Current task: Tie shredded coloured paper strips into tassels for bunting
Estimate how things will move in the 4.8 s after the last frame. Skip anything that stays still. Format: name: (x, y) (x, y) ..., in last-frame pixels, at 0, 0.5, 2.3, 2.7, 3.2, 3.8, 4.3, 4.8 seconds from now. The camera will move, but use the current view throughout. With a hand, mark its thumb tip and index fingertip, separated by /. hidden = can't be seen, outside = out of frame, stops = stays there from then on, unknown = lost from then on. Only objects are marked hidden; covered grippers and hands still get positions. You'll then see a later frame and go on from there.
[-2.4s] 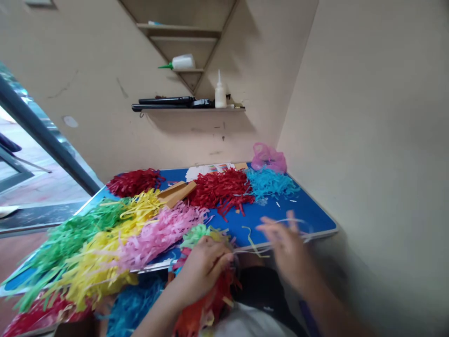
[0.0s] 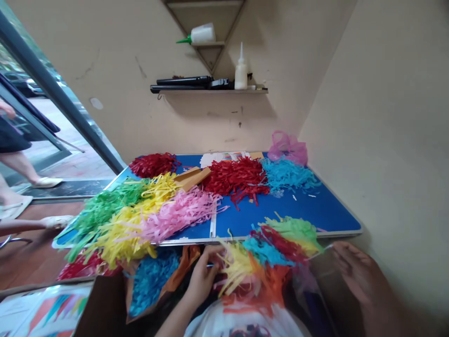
multicoloured paper tassel garland: (267, 260) (267, 259) (228, 276) (231, 272) (231, 273) (231, 262) (217, 230) (205, 223)
left hand: (217, 262)/(221, 252) (218, 270)/(222, 261) (232, 259)/(234, 254) (241, 265)/(240, 267) (213, 258)/(215, 259) (211, 245)/(217, 242) (212, 207)/(214, 214) (226, 246)/(220, 225)
right hand: (338, 245)/(335, 250) (333, 244)/(331, 249) (367, 212)/(365, 218) (250, 269)/(240, 265) (258, 252)/(257, 260) (249, 244)/(245, 240) (221, 207)/(224, 217) (223, 223)/(226, 229)

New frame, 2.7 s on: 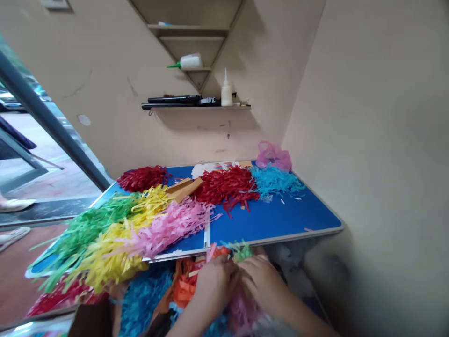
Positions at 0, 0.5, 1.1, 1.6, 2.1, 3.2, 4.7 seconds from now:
multicoloured paper tassel garland: (226, 281) (225, 280) (225, 269) (210, 239) (199, 233) (219, 293) (168, 295)
left hand: (235, 272)/(235, 276) (208, 267)/(210, 268) (205, 253)/(211, 251) (205, 216)/(207, 223) (219, 254)/(214, 234) (231, 261)/(229, 263) (176, 284)/(181, 280)
right hand: (244, 276)/(234, 273) (250, 257)/(249, 264) (241, 250)/(237, 247) (214, 215)/(217, 225) (217, 231)/(219, 237) (227, 256)/(229, 266) (268, 264)/(256, 248)

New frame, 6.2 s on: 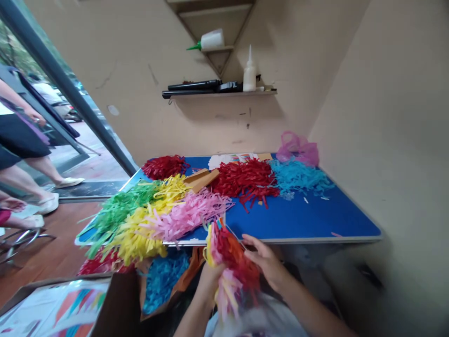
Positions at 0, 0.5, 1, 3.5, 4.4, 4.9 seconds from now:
multicoloured paper tassel garland: (229, 264) (243, 268) (268, 274) (238, 235) (232, 205) (232, 205)

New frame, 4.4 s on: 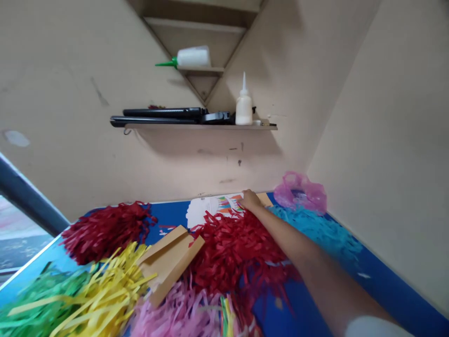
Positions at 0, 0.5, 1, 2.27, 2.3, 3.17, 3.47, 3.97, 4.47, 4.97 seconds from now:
multicoloured paper tassel garland: (233, 320) (233, 320) (229, 328) hidden hidden hidden hidden hidden hidden hidden
white printed packaging card: (219, 206) (218, 207) (231, 165) hidden hidden hidden hidden hidden hidden hidden
right hand: (234, 202)/(234, 197) (216, 216)/(216, 212) (256, 169)/(252, 173) unknown

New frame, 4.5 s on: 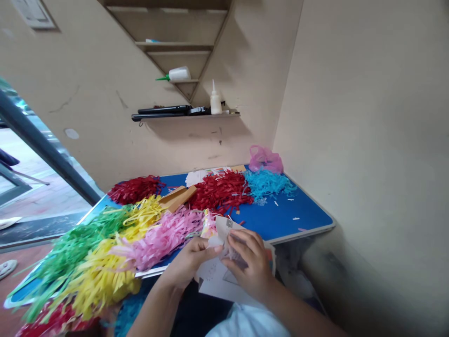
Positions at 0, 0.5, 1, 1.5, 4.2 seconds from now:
white printed packaging card: (235, 265) (235, 272) (244, 306) (231, 301) (264, 257)
left hand: (224, 249)/(224, 262) (216, 268)/(225, 268) (221, 336)/outside (235, 323)/(244, 294) (235, 297)/(226, 279)
right hand: (228, 257)/(228, 239) (278, 263)/(260, 235) (261, 295)/(226, 278) (244, 299)/(242, 272) (301, 277)/(307, 273)

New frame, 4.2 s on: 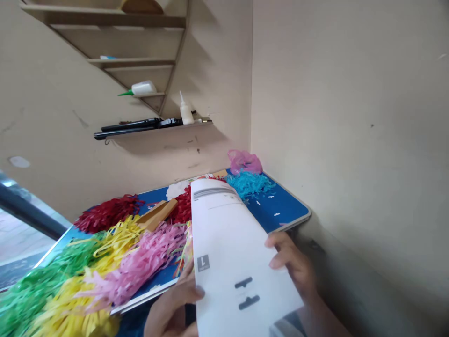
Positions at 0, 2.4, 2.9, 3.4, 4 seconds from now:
white printed packaging card: (235, 262) (210, 226) (216, 251) (223, 278) (216, 277)
left hand: (208, 311)/(198, 294) (223, 289)/(219, 250) unknown

